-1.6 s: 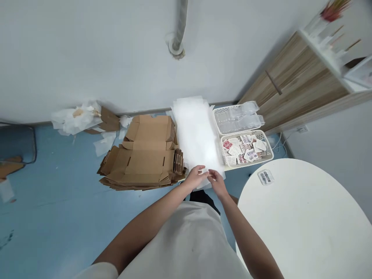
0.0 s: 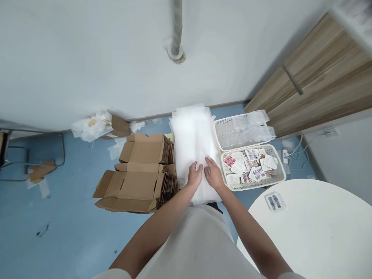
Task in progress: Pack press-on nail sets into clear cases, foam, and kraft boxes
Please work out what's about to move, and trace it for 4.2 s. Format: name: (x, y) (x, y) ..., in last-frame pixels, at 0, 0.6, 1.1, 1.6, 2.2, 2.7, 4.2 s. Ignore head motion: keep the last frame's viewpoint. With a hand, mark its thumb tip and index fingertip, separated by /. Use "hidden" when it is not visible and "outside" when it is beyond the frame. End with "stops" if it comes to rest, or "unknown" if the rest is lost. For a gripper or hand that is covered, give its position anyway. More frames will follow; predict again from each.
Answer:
white foam sheet: (195, 153) (210, 195) (214, 202) (204, 172) (202, 161) (207, 168) outside
left hand: (201, 165)/(197, 162) (204, 193)/(197, 182) (202, 189)/(203, 184) (187, 157)/(171, 144) (193, 156)/(180, 144) (200, 180)/(195, 166) (287, 269)/(300, 255)
right hand: (207, 169)/(205, 158) (225, 212)/(215, 201) (225, 206)/(211, 198) (229, 171)/(226, 164) (222, 160)/(218, 158) (222, 169)/(216, 160) outside

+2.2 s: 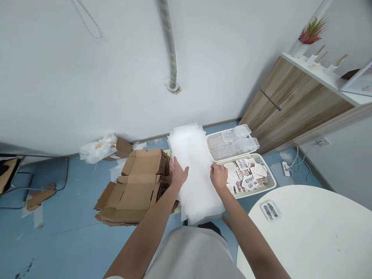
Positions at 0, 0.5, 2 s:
white foam sheet: (196, 172) (198, 180) outside
left hand: (187, 167)/(175, 157) (193, 189)/(189, 176) outside/(306, 272)
right hand: (214, 169)/(211, 168) (212, 176)/(207, 169) outside

